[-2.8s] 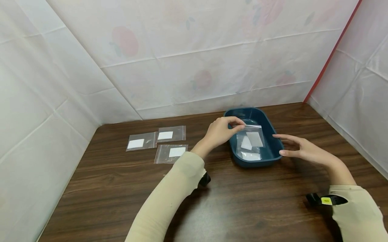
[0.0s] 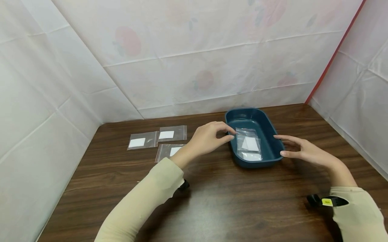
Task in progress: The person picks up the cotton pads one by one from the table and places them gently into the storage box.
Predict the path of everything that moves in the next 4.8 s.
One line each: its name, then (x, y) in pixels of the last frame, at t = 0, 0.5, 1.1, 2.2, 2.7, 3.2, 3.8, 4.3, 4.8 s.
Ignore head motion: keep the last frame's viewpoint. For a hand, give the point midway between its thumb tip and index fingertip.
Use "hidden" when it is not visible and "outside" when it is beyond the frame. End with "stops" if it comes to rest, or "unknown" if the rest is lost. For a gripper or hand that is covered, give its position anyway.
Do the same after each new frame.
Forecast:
left hand: (230, 136) (212, 139) (191, 147) (168, 154) (161, 155) (157, 156) (158, 157) stops

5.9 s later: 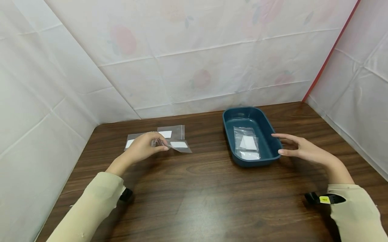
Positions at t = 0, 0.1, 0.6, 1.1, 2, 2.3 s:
cotton pad in clear zip bag: (175, 145) (176, 145) (177, 140) (184, 137) (201, 127) (210, 125)
left hand: (162, 148) (162, 147) (166, 141) (172, 137) (188, 126) (197, 123)

